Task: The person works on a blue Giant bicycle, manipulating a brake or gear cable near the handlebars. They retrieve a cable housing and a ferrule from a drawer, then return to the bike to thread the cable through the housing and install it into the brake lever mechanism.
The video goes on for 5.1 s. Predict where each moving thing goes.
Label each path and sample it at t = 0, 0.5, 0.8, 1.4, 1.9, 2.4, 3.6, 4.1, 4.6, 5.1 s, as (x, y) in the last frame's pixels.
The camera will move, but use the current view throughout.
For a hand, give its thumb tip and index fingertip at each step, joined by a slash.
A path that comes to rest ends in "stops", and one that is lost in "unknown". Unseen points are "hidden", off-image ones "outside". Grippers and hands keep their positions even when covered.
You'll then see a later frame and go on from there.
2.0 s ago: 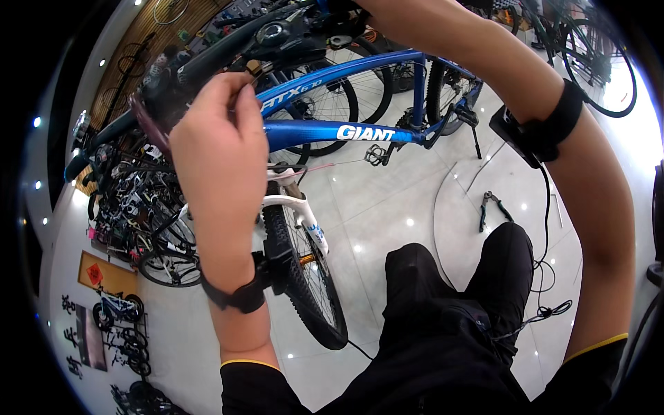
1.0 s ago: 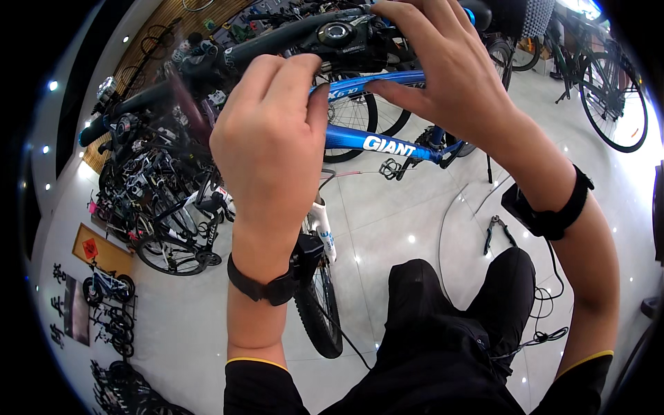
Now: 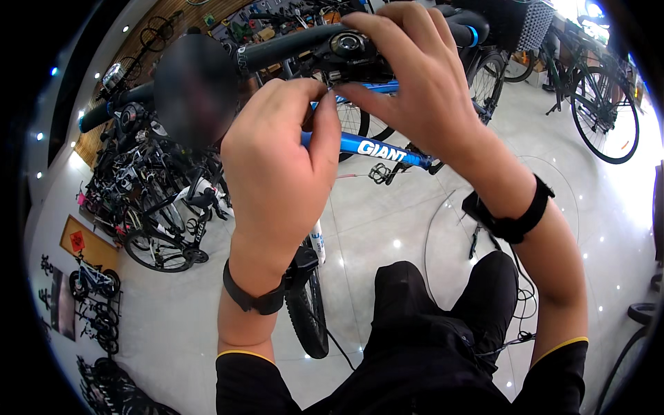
brake cable with pink housing: hidden (293, 112) (294, 113) (294, 115) (287, 119) (293, 123) (294, 115) (295, 114) (295, 126) (288, 123)
left hand: (330, 102)/(322, 92) (336, 109)/(325, 77) (333, 89)/(328, 74) (339, 85)/(335, 76) (323, 97)/(321, 87) (329, 95)/(320, 81) (330, 91)/(324, 70) (325, 88)/(323, 69) (326, 109)/(330, 93) (322, 98)/(322, 80)
right hand: (362, 70)/(352, 22) (363, 85)/(352, 70) (356, 86)/(351, 74) (360, 94)/(358, 80) (358, 90)/(349, 75) (423, 76)/(425, 11) (428, 71)/(407, 10) (427, 65)/(404, 12) (428, 67)/(406, 14) (421, 73)/(418, 18)

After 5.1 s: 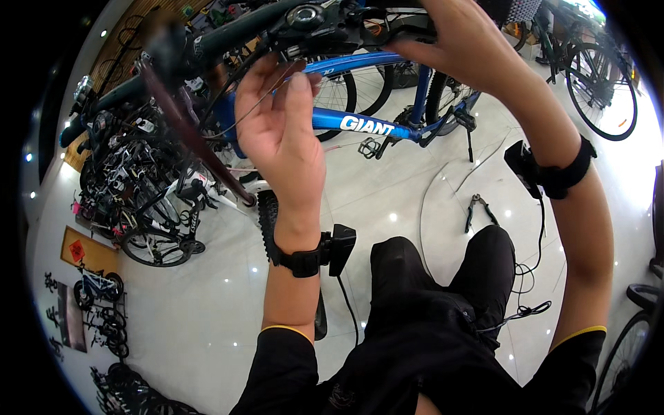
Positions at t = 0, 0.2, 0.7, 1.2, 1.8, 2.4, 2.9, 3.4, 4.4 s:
blue Giant bicycle: (337, 121) (334, 120) (350, 123) (334, 122) (331, 126) (335, 127) (335, 126) (339, 123) (291, 122)
brake cable with pink housing: (255, 107) (252, 106) (269, 98) (272, 98) (251, 95) (252, 97) (251, 99) (246, 99) (253, 115)
left hand: (289, 76)/(289, 57) (280, 62)/(290, 54) (293, 59)/(294, 49) (303, 71)/(300, 54) (282, 63)/(281, 53) (296, 52)/(301, 55) (294, 50)/(299, 52) (295, 58)/(290, 51) (309, 97)/(316, 73)
right hand: (399, 41)/outside (399, 40)/outside (407, 41)/outside (375, 59)/(403, 25) (386, 56)/(406, 28) (385, 57)/(404, 31) (384, 55)/(397, 30) (408, 32)/outside (417, 26)/outside

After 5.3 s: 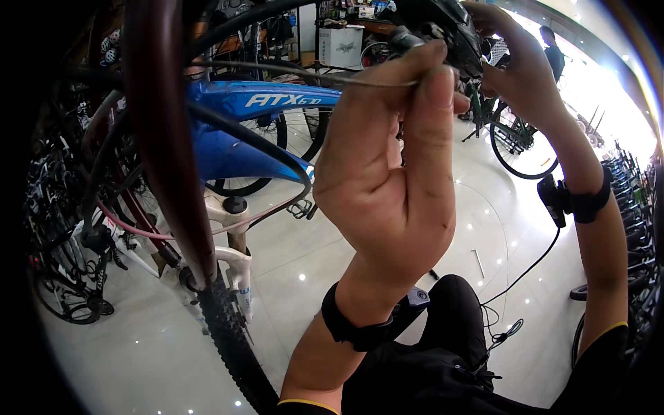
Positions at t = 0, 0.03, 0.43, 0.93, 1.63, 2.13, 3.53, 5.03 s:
blue Giant bicycle: (265, 158) (262, 157) (272, 159) (273, 158) (244, 152) (293, 165) (274, 161) (299, 163)
brake cable with pink housing: (306, 73) (308, 68) (152, 232) (152, 238) (296, 63) (293, 127) (253, 139) (215, 194)
left hand: (446, 88)/(442, 54) (444, 84)/(440, 51) (398, 46)/(385, 25) (439, 60)/(428, 41) (358, 72)/(381, 119) (444, 162)/(465, 171) (443, 100)/(454, 118) (128, 182)/(112, 139)
right hand: (463, 54)/(451, 3) (461, 55)/(451, 4) (460, 78)/(458, 8) (466, 76)/(468, 9) (458, 72)/(455, 5) (460, 77)/(452, 6) (457, 82)/(461, 78) (394, 117)/(395, 78)

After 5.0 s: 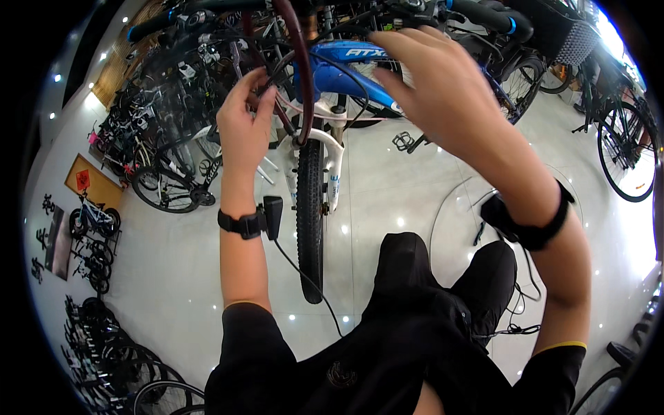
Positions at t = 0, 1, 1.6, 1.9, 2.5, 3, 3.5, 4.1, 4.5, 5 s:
brake cable with pink housing: (327, 116) (525, 12) (586, 224) (514, 253) (514, 253) (514, 253) (514, 253) (514, 253) (514, 253) (519, 257)
long gray cable housing: (431, 233) (431, 233) (431, 233) (431, 233) (422, 228) (467, 226) (499, 211) (483, 240) (478, 231) (464, 200)
left hand: (272, 89)/(263, 71) (273, 75)/(267, 70) (410, 198)/(410, 191) (433, 222)/(433, 213) (422, 234)/(415, 224) (463, 239)/(464, 236) (451, 253)/(454, 238) (463, 224)/(467, 223) (460, 211)/(463, 209) (448, 187)/(452, 182)

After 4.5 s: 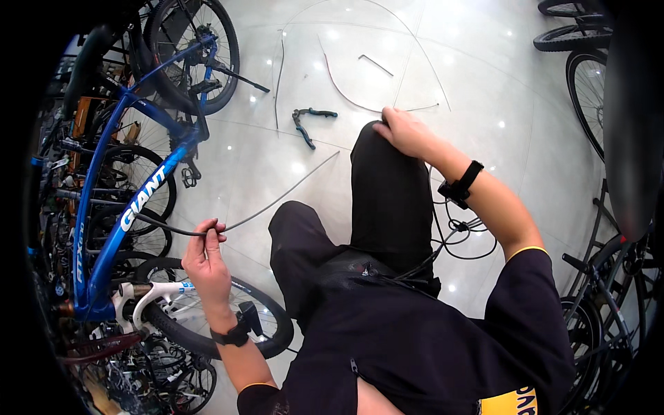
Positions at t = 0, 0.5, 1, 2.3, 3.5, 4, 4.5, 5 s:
blue Giant bicycle: (135, 211) (135, 211) (135, 211) (135, 211) (130, 221) (128, 224) (123, 230) (122, 233)
brake cable with pink housing: (355, 104) (338, 113) (283, 110) (171, 239) stops
long gray cable housing: (230, 227) (151, 293) (144, 398) (110, 410) (100, 400) hidden hidden (115, 398)
left hand: (211, 230)/(214, 220) (170, 262)/(169, 248) (131, 368)/(114, 360) (122, 387)/(99, 373) (115, 389)/(94, 374) (112, 389)/(90, 374) (99, 381)/(86, 372) (138, 376)/(126, 368)
right hand: (376, 127)/(384, 118) (373, 95)/(383, 99) (305, 101)/(310, 97) (201, 138)/(199, 126) unknown

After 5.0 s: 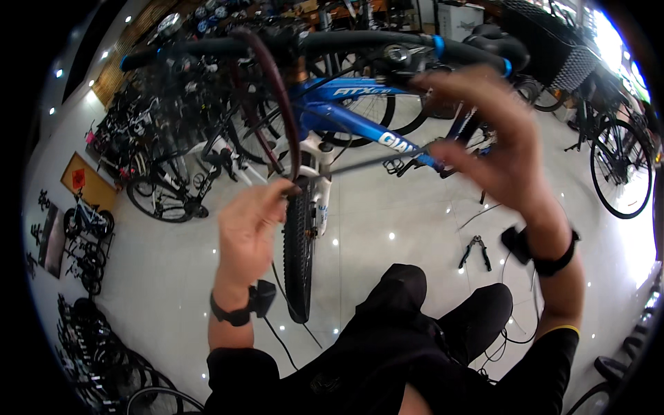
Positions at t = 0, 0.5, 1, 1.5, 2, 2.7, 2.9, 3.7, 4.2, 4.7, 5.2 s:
long gray cable housing: (290, 187) (371, 222) (383, 218) (384, 216) (383, 218) (328, 203) (256, 233) (263, 256) (303, 261) (413, 282) (414, 278)
left hand: (282, 201)/(288, 181) (361, 225)/(374, 203) (374, 223)/(386, 202) (374, 216)/(385, 197) (376, 211)/(386, 195) (298, 187)/(301, 173) (128, 251)/(123, 231) (170, 269)/(167, 253) (172, 274)/(176, 254) (364, 270)/(367, 268) (389, 272)/(393, 270)
right hand: (427, 148)/(425, 84) (414, 206)/(418, 193) (427, 209)/(426, 193) (426, 218)/(429, 196) (423, 228)/(427, 205) (396, 233)/(395, 182) (384, 248)/(384, 219) (402, 268)/(379, 294) (443, 193)/(430, 197) (496, 173)/(477, 185) (478, 215)/(461, 217)

